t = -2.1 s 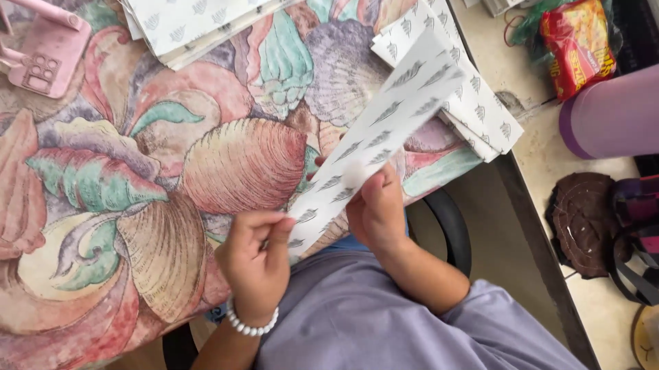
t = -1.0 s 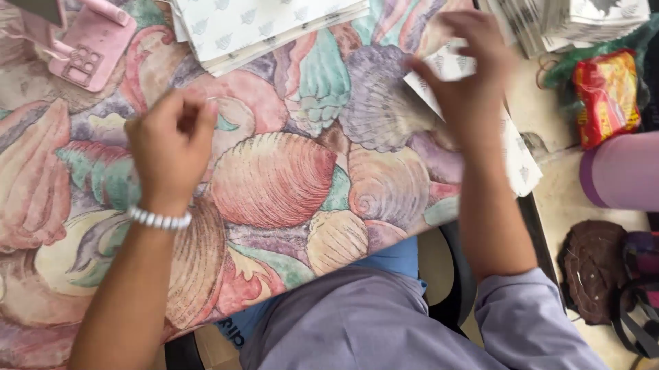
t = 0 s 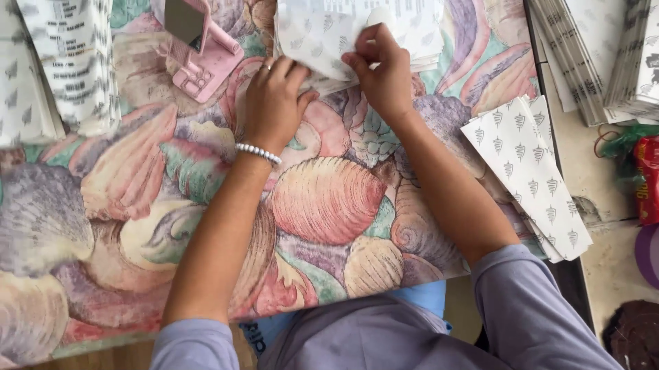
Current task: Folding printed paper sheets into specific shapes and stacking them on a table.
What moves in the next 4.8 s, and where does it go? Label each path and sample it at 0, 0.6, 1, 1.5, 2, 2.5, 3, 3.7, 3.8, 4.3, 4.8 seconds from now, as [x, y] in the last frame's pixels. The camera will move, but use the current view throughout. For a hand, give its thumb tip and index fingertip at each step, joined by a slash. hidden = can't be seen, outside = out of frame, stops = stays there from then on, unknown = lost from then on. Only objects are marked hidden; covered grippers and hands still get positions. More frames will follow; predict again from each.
white printed paper sheet: [345, 31] [347, 16] [349, 14] [354, 14] [348, 10] [312, 39] [268, 162] [347, 198] [347, 193] [352, 201] [356, 200]
left hand: [316, 93]/[309, 71] [314, 86]/[304, 84] [322, 98]/[316, 76] [312, 72]/[313, 72] [267, 10]/[302, 40] [277, 40]/[275, 40] [208, 177]/[210, 149] [276, 209]/[277, 204] [270, 208]/[269, 207] [271, 226]/[277, 209] [270, 224]/[276, 211]
right hand: [344, 56]/[364, 50] [333, 80]/[341, 76] [336, 65]/[343, 67] [333, 75]/[337, 63] [351, 48]/[374, 1] [359, 34]/[364, 2] [357, 118]/[350, 51] [405, 197]/[420, 188] [404, 200]/[421, 189] [405, 202]/[424, 185] [407, 207]/[430, 181]

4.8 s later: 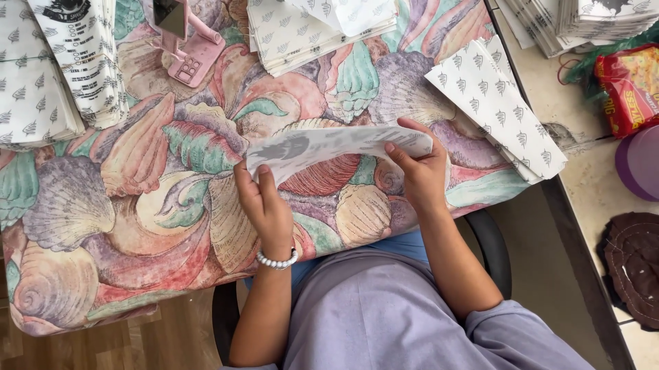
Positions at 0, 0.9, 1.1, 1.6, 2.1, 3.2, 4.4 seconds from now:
white printed paper sheet: [335, 144] [323, 133] [310, 136] [310, 129] [302, 143] [351, 189] [348, 190]
left hand: [261, 174]/[265, 163] [259, 163]/[267, 161] [259, 164]/[264, 159] [263, 167]/[267, 156] [254, 174]/[259, 166] [293, 144]/[295, 144] [262, 153]/[263, 156]
right hand: [382, 146]/[400, 119] [357, 128]/[368, 92] [329, 107]/[327, 98] [310, 100]/[308, 64] [323, 119]/[321, 117] [333, 138]/[332, 138] [342, 149]/[324, 145]

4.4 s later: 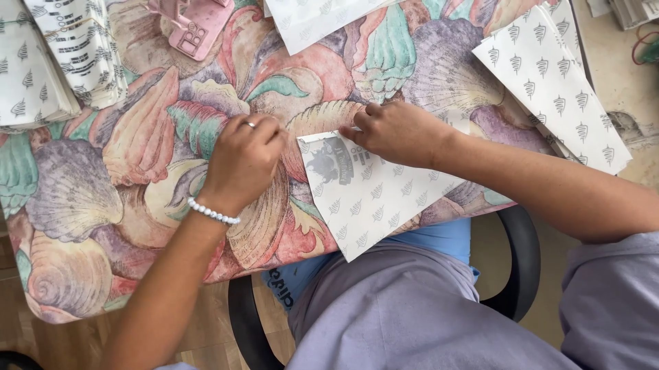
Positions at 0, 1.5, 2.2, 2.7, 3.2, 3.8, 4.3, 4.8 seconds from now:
white printed paper sheet: [379, 183] [379, 181] [380, 187] [389, 176] [389, 172] [389, 177] [387, 178] [393, 177]
left hand: [283, 138]/[284, 141] [282, 130]/[288, 128] [342, 158]/[337, 132] [364, 166]/[341, 130] [363, 164]/[344, 125] [360, 168]/[345, 128] [357, 169]/[353, 129] [369, 161]/[368, 117]
right hand: [374, 136]/[353, 131] [372, 141]/[349, 136] [374, 133]/[363, 131] [441, 111]/[434, 114] [442, 112]/[431, 112] [440, 124]/[430, 120] [435, 128]/[427, 124] [442, 127]/[427, 123]

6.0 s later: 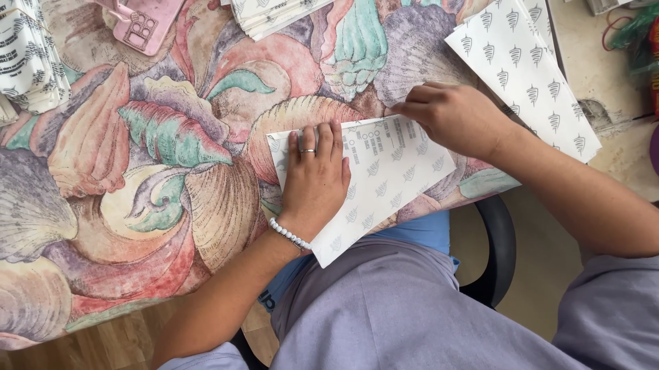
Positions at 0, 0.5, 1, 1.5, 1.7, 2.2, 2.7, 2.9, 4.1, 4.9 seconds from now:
left hand: [344, 160]/[336, 123] [345, 161]/[341, 121] [345, 165]/[354, 123] [350, 158]/[356, 118] [350, 123]/[356, 131] [350, 123]/[357, 128] [353, 147]/[369, 120] [354, 148]/[369, 122] [307, 163]/[310, 130] [374, 141]/[366, 109]
right hand: [406, 117]/[401, 118] [414, 115]/[408, 113] [413, 128]/[408, 123] [421, 110]/[411, 111] [418, 107]/[412, 110] [418, 109]/[411, 112] [418, 125]/[411, 121] [414, 126]/[414, 123] [386, 129]/[383, 134] [423, 120]/[417, 119]

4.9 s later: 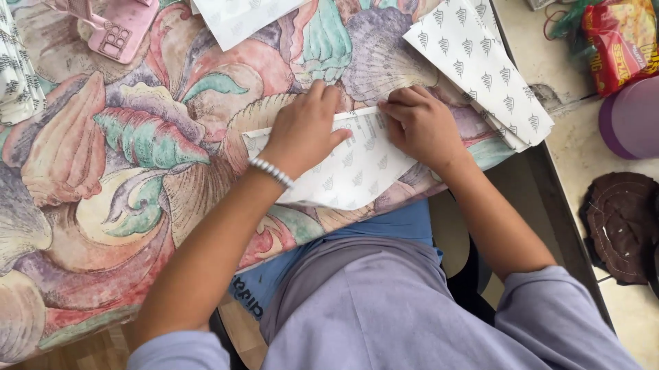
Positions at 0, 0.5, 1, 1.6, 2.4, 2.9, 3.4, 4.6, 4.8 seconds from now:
white printed paper sheet: [345, 159] [369, 101] [299, 81] [336, 133] [341, 135] [345, 137] [341, 139] stops
left hand: [345, 135]/[335, 106] [321, 109]/[312, 103] [251, 117]/[256, 112] [266, 151]/[256, 133] [284, 192]/[288, 178] [289, 193]/[288, 186] stops
right hand: [389, 112]/[383, 112] [396, 112]/[398, 67] [323, 102]/[336, 101] [319, 110]/[322, 100] [308, 214]/[297, 197] [311, 215]/[305, 200] [314, 181]/[314, 180] [352, 163]/[355, 162] [354, 163]/[355, 162]

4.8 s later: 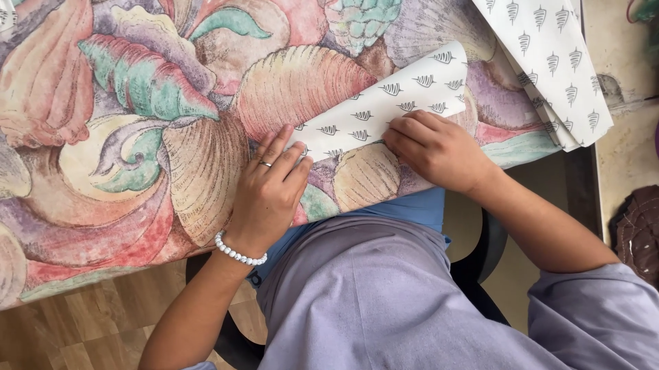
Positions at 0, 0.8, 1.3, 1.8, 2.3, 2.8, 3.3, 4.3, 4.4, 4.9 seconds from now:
white printed paper sheet: [376, 109] [375, 108] [381, 106] [381, 104] [379, 107] [381, 104] [381, 105] [384, 105] [381, 104] [360, 149]
left hand: [312, 166]/[309, 160] [304, 171]/[304, 166] [305, 174]/[305, 168] [296, 201]/[332, 146] [297, 174]/[342, 152] [315, 165]/[340, 155] [311, 166]/[338, 151] [323, 123]/[307, 116] [324, 121]/[308, 114] [271, 173]/[274, 181]
right hand: [388, 139]/[388, 137] [367, 142]/[362, 129] [332, 138]/[314, 120] [468, 61]/[444, 43] [411, 134]/[402, 126] [401, 128]/[398, 129] [440, 113]/[430, 116] [423, 52]/[428, 43] [422, 52]/[426, 42] [413, 113]/[413, 118]

